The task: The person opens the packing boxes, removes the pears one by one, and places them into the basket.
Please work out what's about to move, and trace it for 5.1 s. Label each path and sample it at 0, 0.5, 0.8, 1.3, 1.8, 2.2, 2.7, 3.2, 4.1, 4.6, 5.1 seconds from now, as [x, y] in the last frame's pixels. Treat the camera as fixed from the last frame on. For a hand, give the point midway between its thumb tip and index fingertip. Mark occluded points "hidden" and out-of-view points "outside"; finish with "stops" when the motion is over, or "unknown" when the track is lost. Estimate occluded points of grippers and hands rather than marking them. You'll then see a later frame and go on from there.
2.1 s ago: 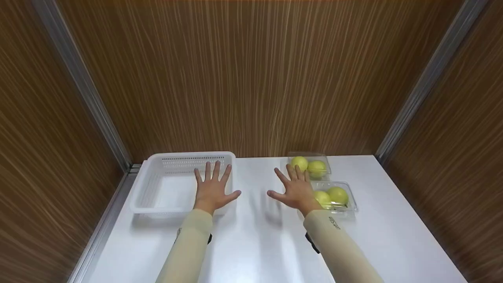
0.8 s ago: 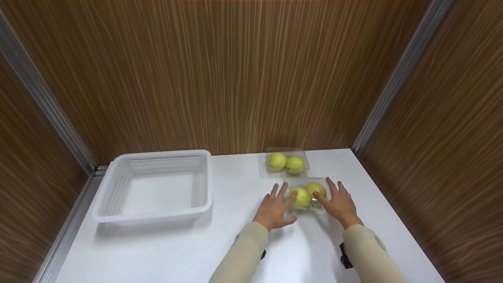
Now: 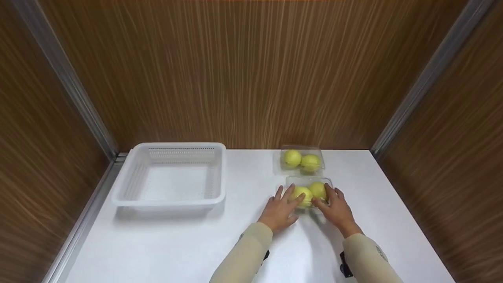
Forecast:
clear plastic clamshell box: hidden [291, 194] [283, 197] [275, 203] [269, 210] [270, 211] [270, 210] [269, 210] [267, 209] [264, 209] [263, 208]
round yellow pear: hidden [301, 191] [293, 194] [285, 200] [276, 208] stops
oval yellow pear: hidden [283, 199] [276, 202] [269, 208] [262, 217] [262, 217] [262, 217] [262, 217] [262, 216] hidden hidden

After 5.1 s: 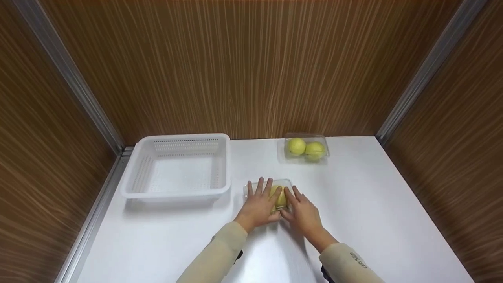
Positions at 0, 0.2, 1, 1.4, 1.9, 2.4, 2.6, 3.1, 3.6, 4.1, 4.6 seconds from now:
left hand: [286, 198] [286, 198] [285, 198] [283, 197] [282, 192] [282, 198] [281, 198] [282, 192] [283, 188] [284, 178] [277, 164]
right hand: [287, 197] [287, 197] [288, 196] [293, 196] [296, 194] [294, 195] [294, 196] [293, 198] [293, 200] [296, 204] [298, 208]

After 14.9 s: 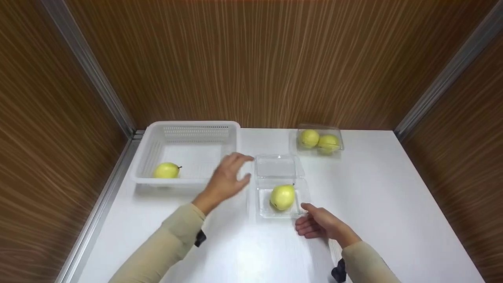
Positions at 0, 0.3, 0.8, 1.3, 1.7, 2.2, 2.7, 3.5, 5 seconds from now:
oval yellow pear: [282, 197] [282, 197] [284, 196] [286, 200] [286, 199] [285, 197] [279, 184] [218, 155] [193, 168]
left hand: [256, 165] [282, 186] [293, 198] [297, 199] [297, 199] [297, 197] [289, 184] [229, 153] [203, 164]

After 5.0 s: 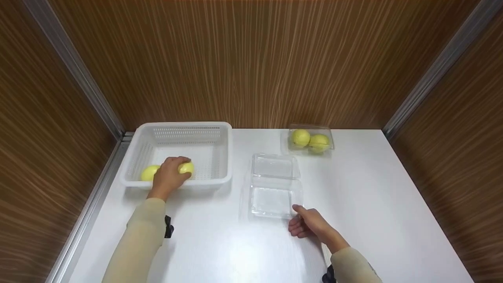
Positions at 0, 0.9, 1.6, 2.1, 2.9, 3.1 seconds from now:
clear plastic clamshell box: [274, 186] [274, 185] [273, 185] [268, 177] [263, 160] [262, 157]
left hand: [194, 166] [195, 169] [194, 169] [195, 169] [194, 163] [201, 154]
right hand: [296, 213] [295, 213] [295, 213] [288, 204] [283, 183] [282, 178]

